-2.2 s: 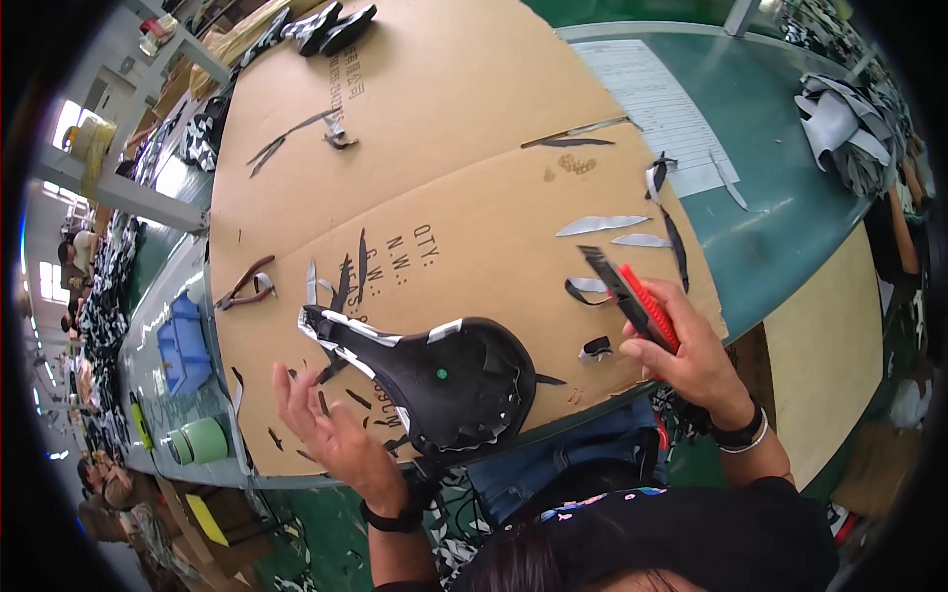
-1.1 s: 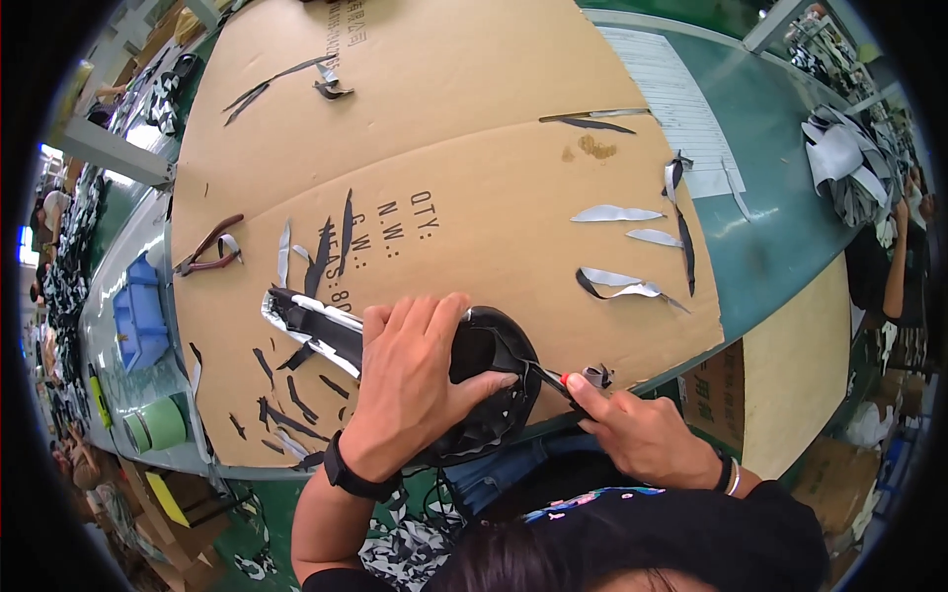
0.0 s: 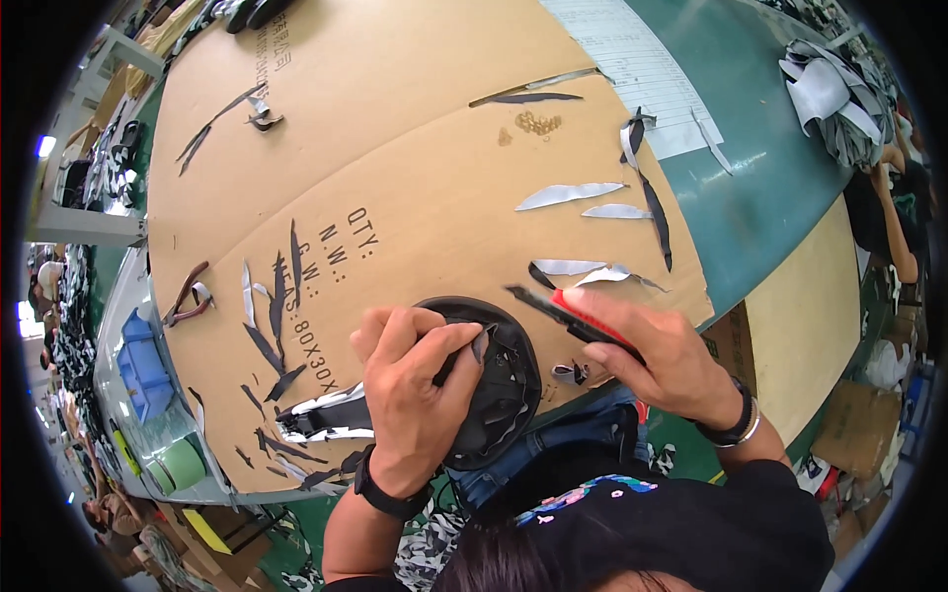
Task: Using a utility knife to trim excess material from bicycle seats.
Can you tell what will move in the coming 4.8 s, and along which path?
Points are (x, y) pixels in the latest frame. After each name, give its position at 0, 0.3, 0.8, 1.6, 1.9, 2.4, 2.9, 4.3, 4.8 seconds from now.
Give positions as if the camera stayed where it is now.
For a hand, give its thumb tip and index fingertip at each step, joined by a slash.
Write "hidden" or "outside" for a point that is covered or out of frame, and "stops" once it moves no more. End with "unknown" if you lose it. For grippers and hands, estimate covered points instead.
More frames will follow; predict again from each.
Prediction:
red utility knife: (581, 318) (559, 343) (581, 393) (562, 448) (496, 351) (813, 146) (650, 154) outside outside
black and white bicycle seat: (452, 388) (456, 389) (436, 371) (432, 408) (449, 389) (334, 315) (135, 151) stops
left hand: (473, 347)/(473, 332) (468, 352)/(476, 331) (398, 325)/(370, 283) (428, 449)/(384, 428) (454, 457)/(398, 447) (282, 393)/(274, 351) (219, 137)/(238, 132) (288, 164)/(318, 164) unknown
right hand: (585, 358)/(574, 286) (593, 379)/(555, 324) (586, 419)/(576, 359) (571, 471)/(560, 417) (515, 397)/(519, 319) (747, 184)/(763, 138) (665, 181)/(649, 133) outside outside

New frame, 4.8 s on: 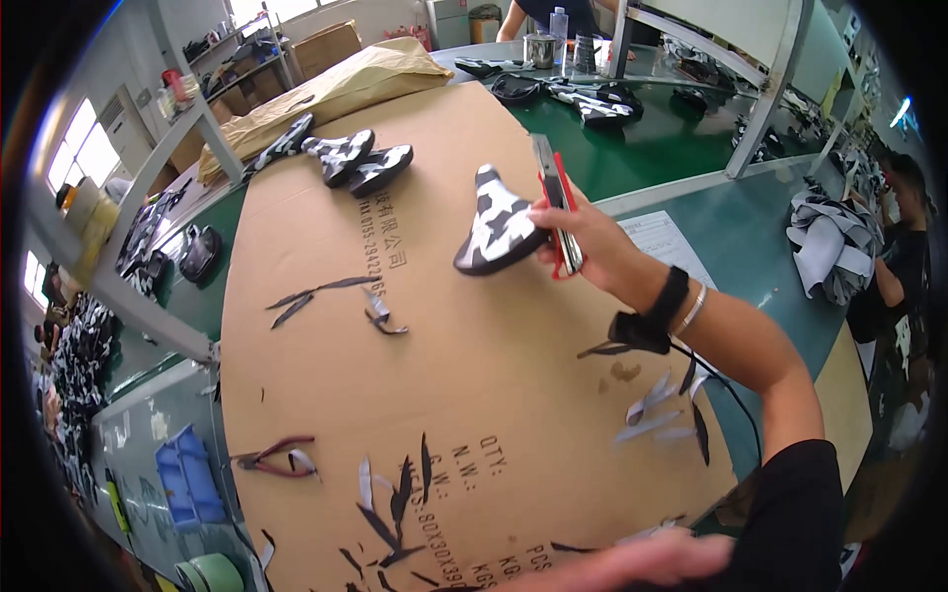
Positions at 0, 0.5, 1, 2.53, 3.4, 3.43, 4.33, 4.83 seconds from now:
red utility knife: (557, 207) (572, 378) (569, 374) (575, 370) (569, 374) (571, 373) (569, 376) (813, 376)
black and white bicycle seat: (501, 229) (484, 392) (491, 379) stops
right hand: (532, 213)/(536, 208) (546, 392)/(547, 378) (555, 394)/(543, 379) (561, 392)/(551, 377) (555, 395)/(547, 383) (555, 394)/(547, 381) (554, 397)/(546, 385) (764, 439)/(737, 366)

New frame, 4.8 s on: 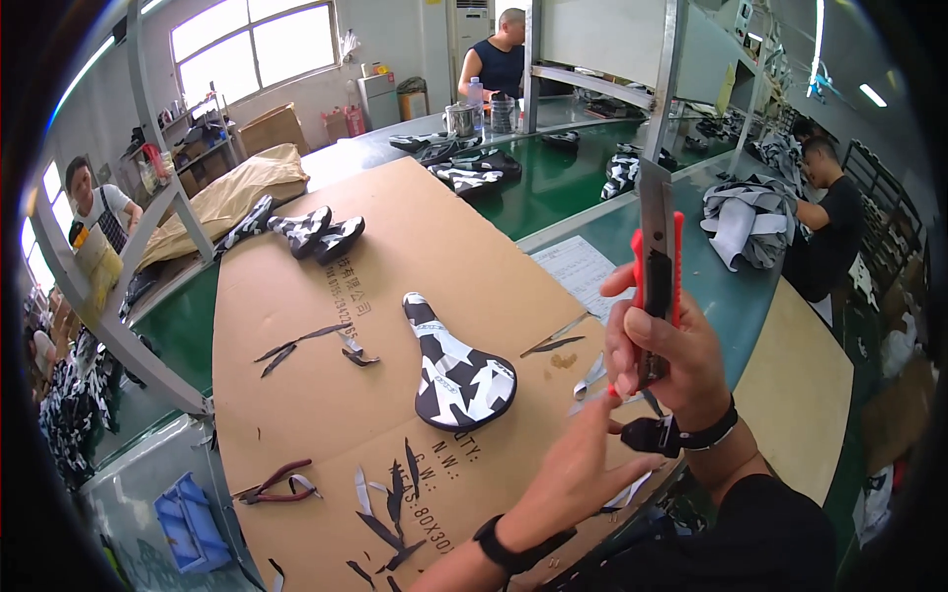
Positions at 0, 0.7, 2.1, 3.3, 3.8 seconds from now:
red utility knife: (656, 266) (524, 251) (493, 190) (579, 390) (579, 407)
black and white bicycle seat: (465, 176) (465, 176) (467, 184) (549, 305) (549, 305)
left hand: (649, 451)/(620, 393) (601, 416)/(580, 402) (561, 415)/(571, 412) (544, 401)/(543, 400) (459, 395)/(431, 376)
right hand: (631, 311)/(603, 282) (512, 273)/(518, 266) (480, 187)/(482, 188) (568, 404)/(560, 398) (571, 413)/(551, 402)

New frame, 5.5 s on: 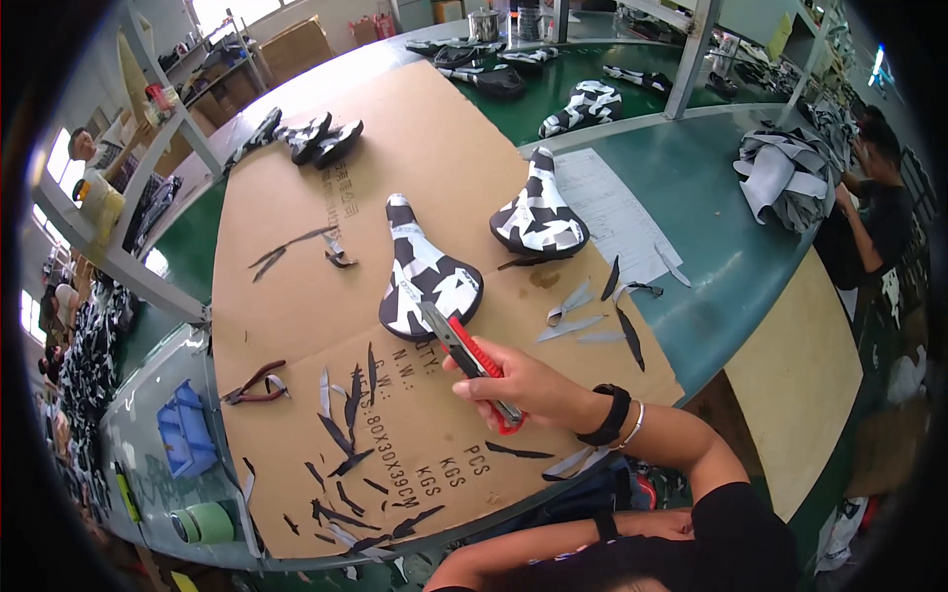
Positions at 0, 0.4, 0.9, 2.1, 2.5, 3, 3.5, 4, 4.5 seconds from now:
red utility knife: (472, 364) (464, 309) (481, 302) (564, 416) (549, 402) (566, 445) (506, 415) (566, 383) (560, 403)
black and white bicycle seat: (425, 278) (425, 278) (422, 289) (466, 447) (466, 448) (462, 447) (449, 469) (471, 476) (473, 457)
left hand: (693, 546)/(709, 542) (655, 504)/(662, 492) (553, 505)/(557, 491) (524, 453)/(485, 404) (521, 453)/(488, 408) (524, 455)/(488, 405) (526, 464)/(487, 429) (520, 453)/(458, 434) (504, 440)/(450, 407)
right hand: (457, 387)/(446, 366) (442, 335)/(434, 310) (461, 322)/(458, 301) (590, 428)/(547, 400) (584, 408)/(521, 406) (582, 469)/(557, 423) (519, 440)/(501, 385) (562, 418)/(561, 372) (545, 428)/(541, 398)

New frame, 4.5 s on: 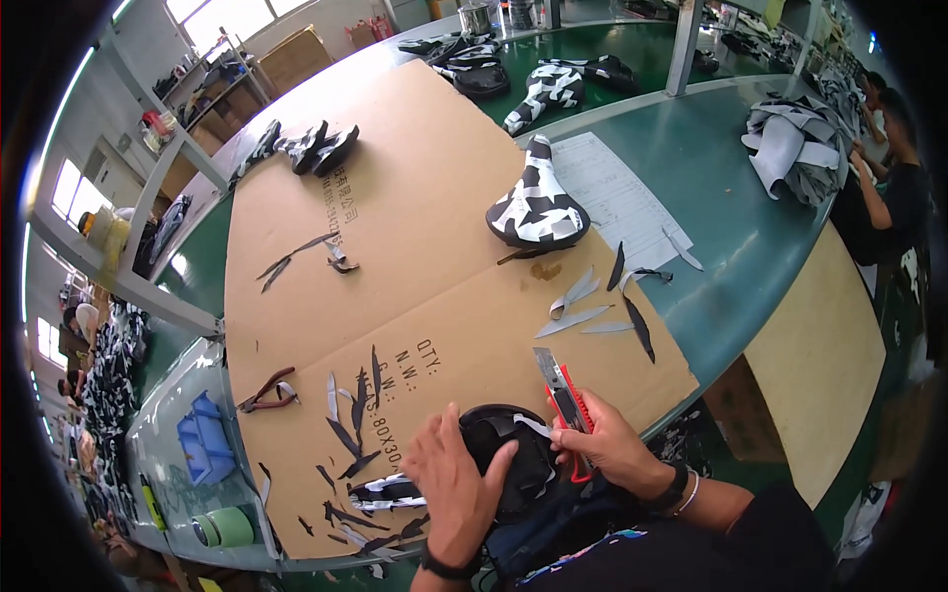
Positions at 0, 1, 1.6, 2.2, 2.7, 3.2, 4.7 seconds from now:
red utility knife: (567, 407) (561, 436) (585, 430) (554, 420) (531, 399) (537, 397) (547, 395)
black and white bicycle seat: (477, 466) (498, 464) (486, 466) (468, 452) (444, 441) stops
curled black and grey trim strip: (533, 425) (499, 438) (485, 427) (470, 414) hidden hidden hidden
left hand: (509, 447)/(453, 416) (500, 443)/(491, 445) (509, 446)/(494, 449) (469, 411)/(459, 420) (373, 518)/(413, 491) outside outside/(430, 585)
right hand: (552, 434)/(548, 402) (584, 457)/(557, 410) (601, 451)/(546, 424) (565, 438)/(533, 391) (554, 415)/(513, 379) (555, 411)/(513, 376) (565, 412)/(519, 375)

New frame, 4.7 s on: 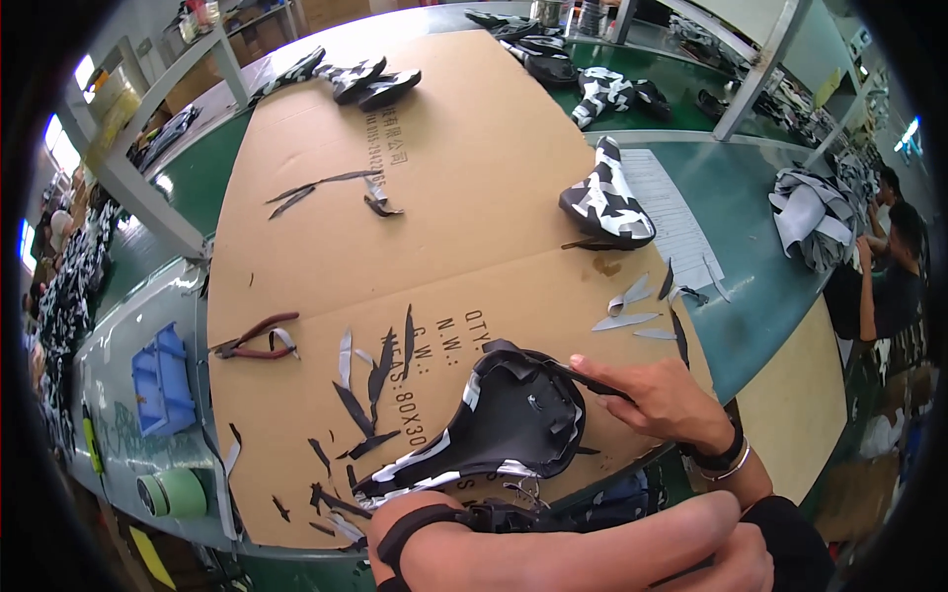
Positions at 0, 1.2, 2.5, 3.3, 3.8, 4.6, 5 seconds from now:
red utility knife: (598, 385) hidden (585, 386) (602, 423) (611, 485) (579, 420) (763, 297)
black and white bicycle seat: (496, 426) (496, 426) (543, 410) (511, 438) (529, 485) (559, 482) (561, 483)
curled black and grey trim strip: hidden hidden (521, 381) (474, 326) stops
left hand: (701, 579)/(716, 554) (633, 383)/(632, 318) (539, 373)/(532, 372) (494, 436)/(474, 412) (518, 494)/(476, 476) (545, 502)/(512, 499) (540, 489)/(498, 463)
right hand: (610, 405)/(576, 360) (606, 387)/(573, 357) (608, 407)/(576, 365) (615, 442)/(593, 396) (616, 514)/(610, 459) (582, 444)/(587, 392) (749, 316)/(763, 291)

